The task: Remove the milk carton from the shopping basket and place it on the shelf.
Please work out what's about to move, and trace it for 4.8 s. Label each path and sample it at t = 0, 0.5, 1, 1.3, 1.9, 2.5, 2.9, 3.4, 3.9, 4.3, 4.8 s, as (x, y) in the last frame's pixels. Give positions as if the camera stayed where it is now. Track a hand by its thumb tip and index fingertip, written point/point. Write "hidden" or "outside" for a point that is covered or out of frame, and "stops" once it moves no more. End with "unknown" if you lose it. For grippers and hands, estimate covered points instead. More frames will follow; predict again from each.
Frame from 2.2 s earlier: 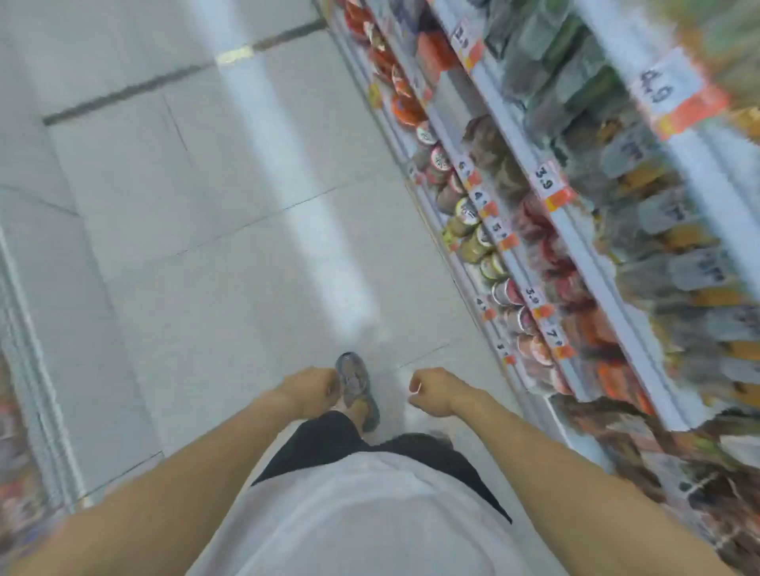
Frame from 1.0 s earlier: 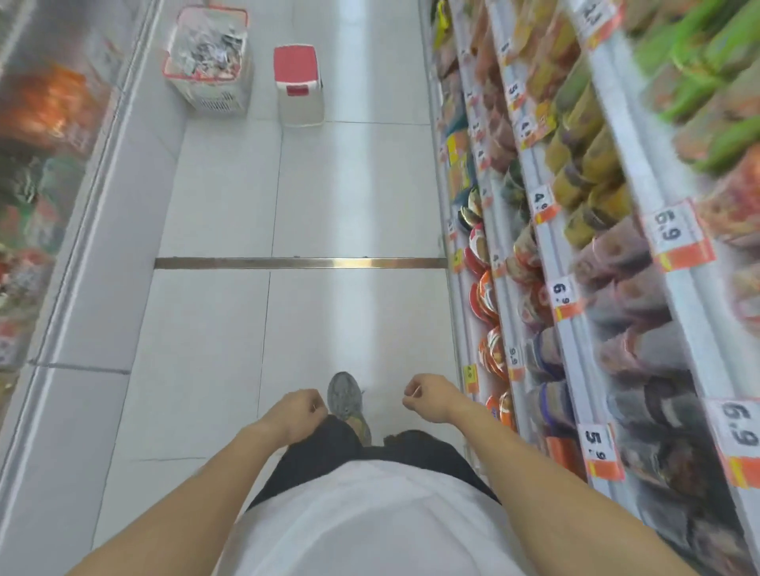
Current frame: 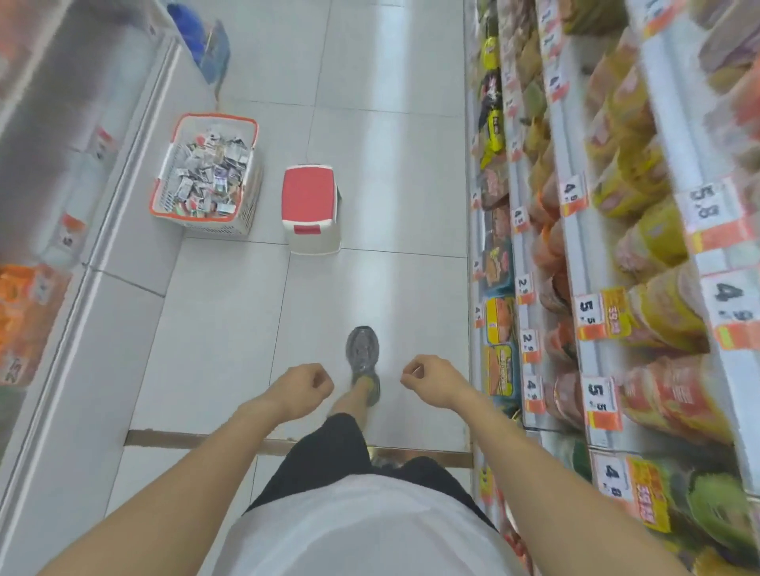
purple grape juice carton: hidden hidden hidden hidden hidden hidden hidden (218, 177) (210, 169) (147, 131) (125, 127)
purple grape juice carton: hidden hidden hidden hidden hidden hidden hidden (236, 157) (224, 152) (161, 103) (113, 98)
left hand: (328, 383)/(328, 388) (348, 170)/(347, 178) (330, 44)/(328, 60) outside/(309, 4) outside outside (184, 122)/(184, 129) (217, 181)/(210, 181) (212, 176)/(201, 173) (149, 127)/(143, 131) (112, 117)/(121, 126)
right hand: (403, 375)/(406, 374) (412, 165)/(412, 170) (384, 20)/(387, 30) outside outside outside (186, 104)/(191, 107) (234, 149)/(230, 165) (227, 148)/(216, 154) (158, 97)/(153, 97) (112, 90)/(118, 105)

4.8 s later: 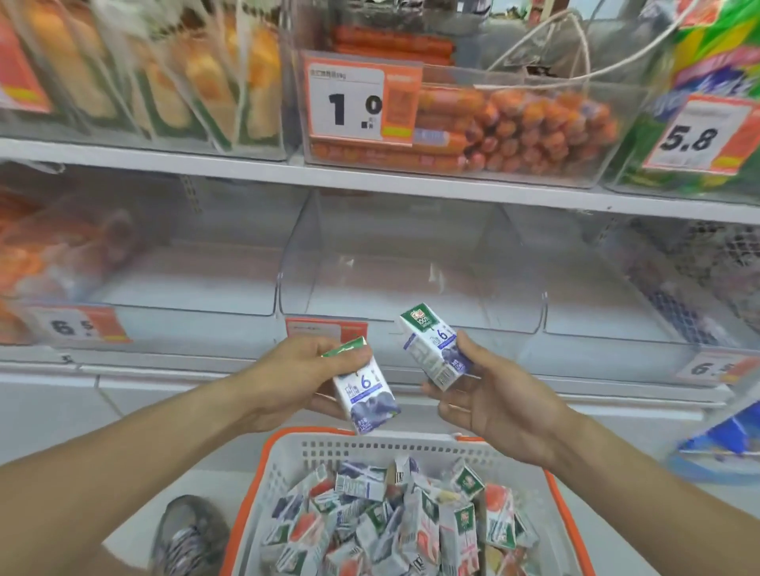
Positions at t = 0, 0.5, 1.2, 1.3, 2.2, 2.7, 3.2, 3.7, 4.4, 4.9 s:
purple grape juice carton: (362, 387) (389, 382) (413, 382) (411, 382) (460, 382) (644, 257) (516, 247) (511, 245) (562, 265) hidden
purple grape juice carton: (433, 346) (433, 361) (446, 362) (443, 359) (478, 388) (650, 279) (513, 264) stops
left hand: (371, 355)/(367, 376) (405, 361)/(404, 367) (438, 371)/(420, 362) (437, 364)/(414, 351) (493, 357)/(456, 317) (497, 349)/(487, 330) (497, 340)/(484, 322) (497, 342)/(481, 329) (534, 376)/(532, 375) (431, 525)/(404, 518)
right hand: (451, 340)/(424, 358) (454, 374)/(428, 386) (464, 371)/(443, 379) (467, 371)/(441, 379) (476, 396)/(465, 343) (641, 283)/(681, 239) (508, 282)/(508, 239) (510, 274)/(506, 238) (549, 435)/(547, 434) (469, 544)/(441, 493)

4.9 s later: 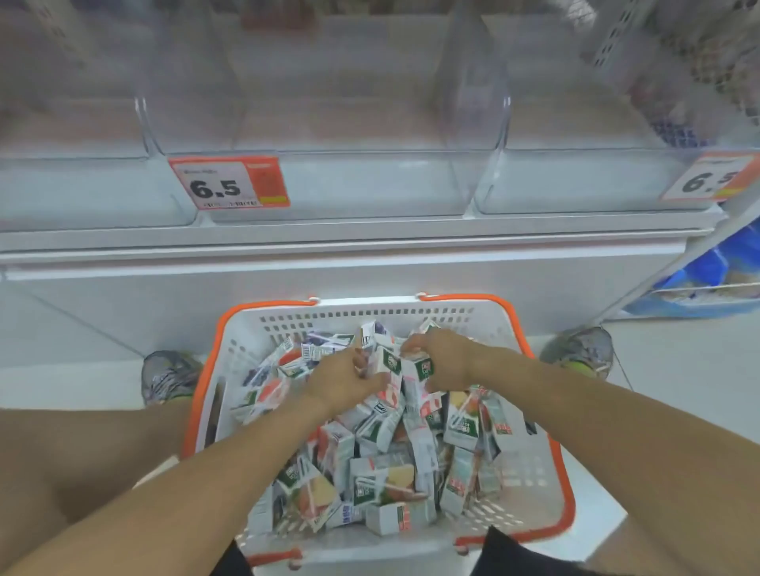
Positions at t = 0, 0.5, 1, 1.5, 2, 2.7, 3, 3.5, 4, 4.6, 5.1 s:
pink peach juice carton: (385, 375) (392, 385) (368, 339) (282, 219) (160, 131) (18, 103) (29, 120) outside outside stops
orange juice carton: hidden hidden (426, 381) (419, 236) (280, 30) (247, 77) hidden hidden hidden hidden (246, 72)
left hand: (391, 376)/(367, 374) (386, 395)/(379, 374) (368, 353)/(368, 341) (317, 182)/(325, 216) (183, 72)/(177, 82) outside/(12, 39) outside/(16, 49) outside outside outside (290, 416)/(273, 375)
right hand: (430, 389)/(405, 350) (432, 387)/(433, 345) (424, 421)/(428, 394) (439, 233)/(438, 209) (280, 12)/outside (253, 54)/(233, 21) (73, 89)/(53, 45) outside outside outside (354, 392)/(354, 372)

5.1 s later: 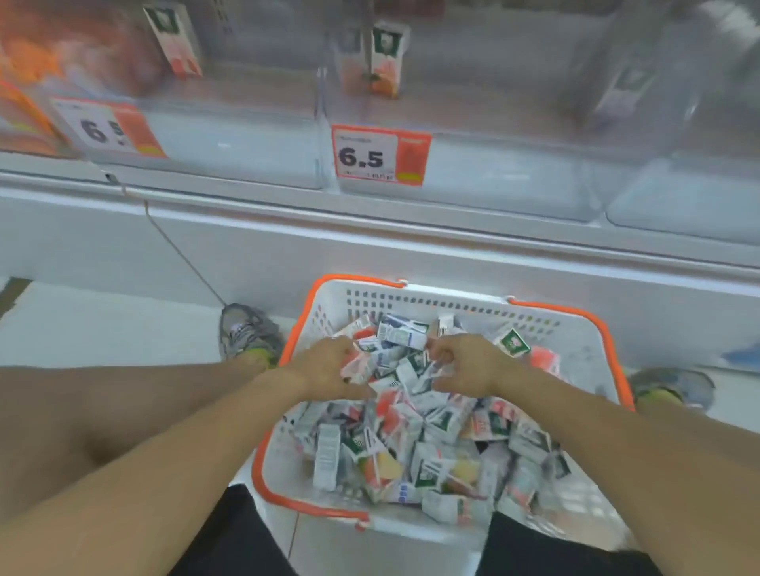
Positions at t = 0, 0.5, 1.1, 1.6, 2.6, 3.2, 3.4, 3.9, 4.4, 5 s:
pink peach juice carton: (360, 366) (357, 360) (381, 305) (535, 151) (585, 117) (414, 166) (290, 96) (155, 33) (165, 51) (165, 51)
purple grape juice carton: hidden (433, 385) (445, 299) (747, 137) (663, 84) hidden hidden hidden hidden (631, 108)
left hand: (371, 391)/(354, 349) (355, 348)/(359, 344) (394, 297)/(386, 291) (554, 134)/(534, 119) (613, 89)/(578, 85) (431, 118)/(415, 73) (191, 7)/(210, 38) (149, 120)/(106, 95) (148, 121)/(106, 95) (365, 258)/(363, 250)
right hand: (433, 382)/(433, 363) (430, 409)/(426, 364) (462, 276)/(453, 312) (755, 165)/outside (648, 105)/(673, 79) (418, 162)/(396, 92) (297, 109)/(283, 38) (148, 35)/outside (155, 16)/outside (454, 337)/(439, 335)

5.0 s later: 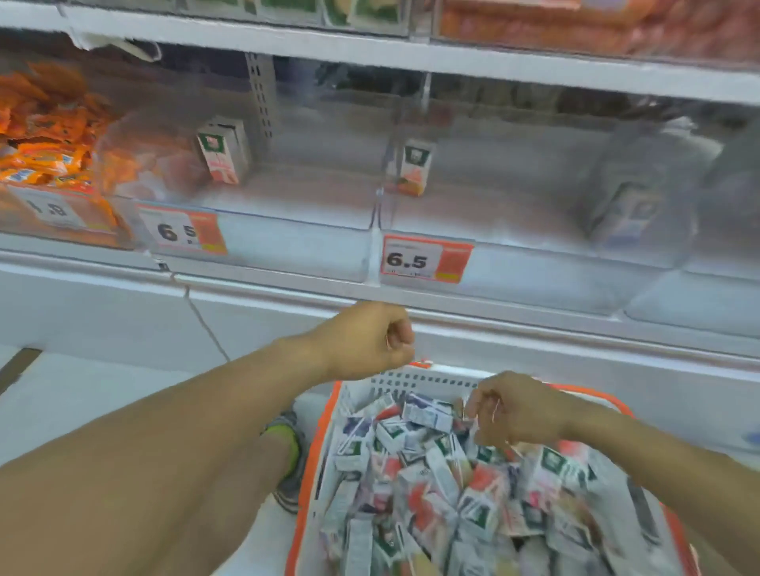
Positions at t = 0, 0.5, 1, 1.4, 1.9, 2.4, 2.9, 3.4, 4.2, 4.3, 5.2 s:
pink peach juice carton: hidden (435, 469) (438, 479) (441, 436) (452, 357) (469, 342) (457, 347) (419, 373) (314, 123) (273, 117) (213, 144)
pink peach juice carton: hidden (482, 504) (489, 515) (538, 471) (553, 358) (514, 338) (491, 362) (444, 375) (307, 152) (263, 143) (193, 170)
left hand: (411, 352)/(407, 343) (450, 477)/(431, 440) (437, 489)/(439, 452) (453, 456)/(434, 424) (473, 333)/(475, 316) (512, 328)/(498, 323) (485, 355)/(489, 325) (469, 360)/(439, 326) (194, 106)/(234, 139) (163, 149)/(169, 154) (190, 212)/(173, 202)
right hand: (493, 427)/(478, 425) (508, 517)/(478, 469) (510, 543)/(499, 491) (548, 505)/(531, 454) (566, 335)/(551, 366) (544, 307)/(506, 355) (511, 357)/(504, 345) (451, 389)/(438, 328) (296, 186)/(344, 103) (260, 176)/(301, 99) (195, 188)/(199, 126)

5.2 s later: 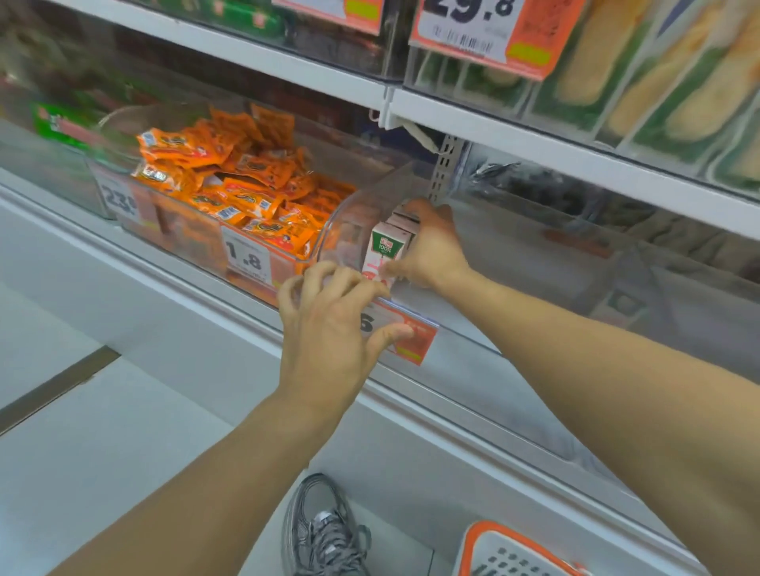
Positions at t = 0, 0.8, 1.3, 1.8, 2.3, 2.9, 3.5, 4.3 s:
pink peach juice carton: (403, 228) (393, 243) (393, 243) (393, 243) (393, 243) (393, 243) (393, 243) hidden
left hand: (417, 324)/(386, 298) (412, 328)/(387, 297) outside outside outside outside outside outside
right hand: (381, 272)/(406, 212) (431, 253)/(444, 242) outside outside outside outside outside outside

